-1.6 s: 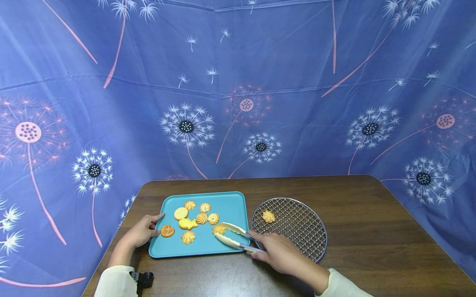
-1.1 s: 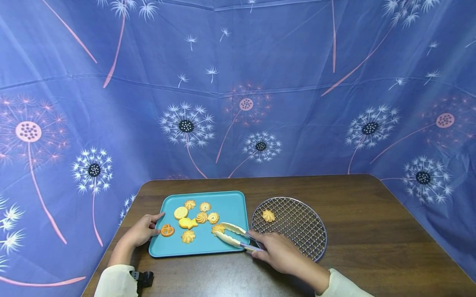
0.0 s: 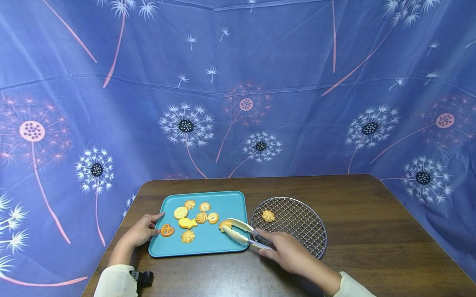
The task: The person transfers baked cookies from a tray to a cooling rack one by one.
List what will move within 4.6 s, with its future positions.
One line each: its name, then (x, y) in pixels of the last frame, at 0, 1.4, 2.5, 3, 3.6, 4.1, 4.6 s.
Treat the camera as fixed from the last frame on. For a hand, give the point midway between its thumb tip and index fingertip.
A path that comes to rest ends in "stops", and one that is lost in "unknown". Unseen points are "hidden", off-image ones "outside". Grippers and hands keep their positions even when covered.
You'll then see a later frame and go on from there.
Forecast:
metal tongs with cream tips: (248, 236) (264, 231) (281, 225) (290, 221) (299, 220) (300, 223) (301, 224)
golden star-piped cookie: (225, 225) (240, 220) (257, 210) (267, 207) (276, 205) (279, 209) (280, 211)
right hand: (262, 243) (279, 239) (297, 234) (305, 231) (313, 231) (316, 233) (316, 234)

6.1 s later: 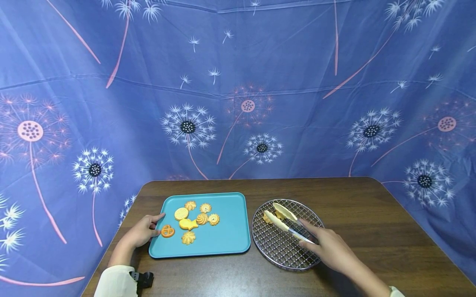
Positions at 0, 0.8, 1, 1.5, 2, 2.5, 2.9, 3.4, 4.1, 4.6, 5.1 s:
metal tongs with cream tips: (290, 224) (277, 224) (274, 224) (265, 224) (258, 224) (249, 225) (245, 227) (240, 228) (237, 228) stops
right hand: (305, 233) (292, 231) (288, 232) (278, 231) (270, 231) (261, 231) (255, 233) (251, 234) (246, 234) stops

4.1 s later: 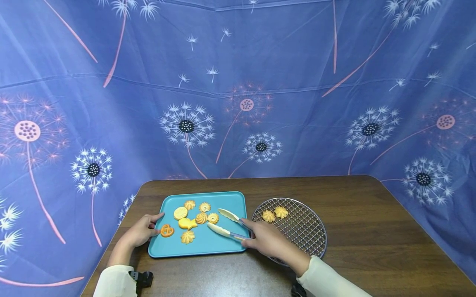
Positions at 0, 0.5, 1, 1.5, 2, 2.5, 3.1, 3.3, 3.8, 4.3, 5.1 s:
metal tongs with cream tips: (236, 227) (234, 225) (234, 225) (235, 226) (240, 226) (245, 227) (253, 229) (256, 229) (263, 231) (270, 234) (279, 238)
pale round cookie with dark dot: (213, 218) (213, 218) (213, 217) (214, 217) (219, 217) (223, 218) (230, 217) (233, 218) (240, 219) (247, 221) (256, 225)
right hand: (245, 233) (244, 231) (244, 231) (245, 232) (251, 232) (256, 235) (265, 236) (269, 238) (277, 240) (284, 242) (293, 248)

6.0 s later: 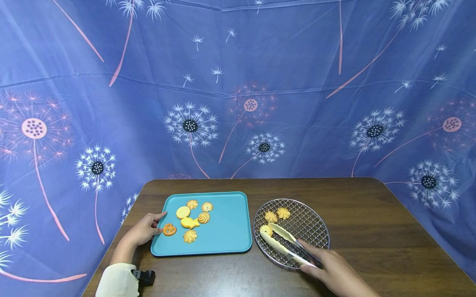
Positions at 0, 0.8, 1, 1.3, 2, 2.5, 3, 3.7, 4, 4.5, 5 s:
metal tongs with cream tips: (290, 245) (296, 248) (296, 248) (296, 249) (288, 245) (273, 241) (262, 236) (249, 234) (245, 232) (240, 230) (236, 229)
right hand: (305, 257) (312, 261) (312, 260) (312, 260) (304, 256) (288, 249) (276, 244) (261, 240) (256, 238) (251, 235) (246, 234)

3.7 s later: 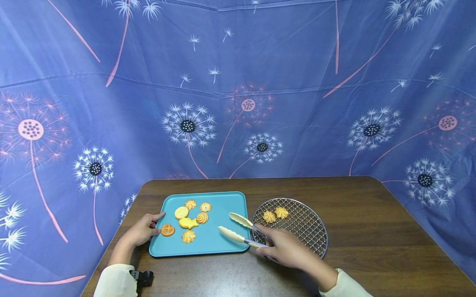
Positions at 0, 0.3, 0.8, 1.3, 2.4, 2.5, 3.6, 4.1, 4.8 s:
metal tongs with cream tips: (247, 233) (243, 232) (238, 230) (234, 229) (222, 225) (222, 225) (224, 225) (227, 228) (236, 230)
ridged swirl cookie: (202, 218) (202, 218) (202, 218) (202, 218) (202, 218) (202, 218) (205, 217) (208, 218) (214, 219)
right hand: (259, 239) (255, 237) (249, 235) (244, 234) (231, 230) (231, 230) (233, 231) (237, 233) (246, 237)

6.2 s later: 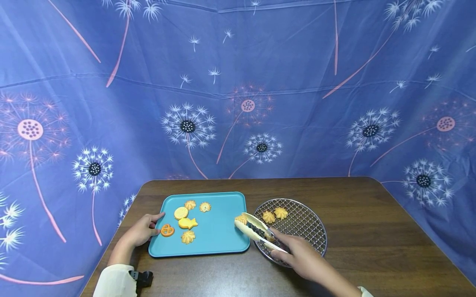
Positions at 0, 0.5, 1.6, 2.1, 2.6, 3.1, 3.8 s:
metal tongs with cream tips: (264, 233) (277, 234) (303, 240) (306, 244) (305, 243) (290, 237) (265, 233)
ridged swirl cookie: (241, 219) (254, 218) (282, 223) (284, 227) stops
right hand: (276, 242) (290, 243) (317, 251) (320, 255) (318, 251) (303, 246) (278, 240)

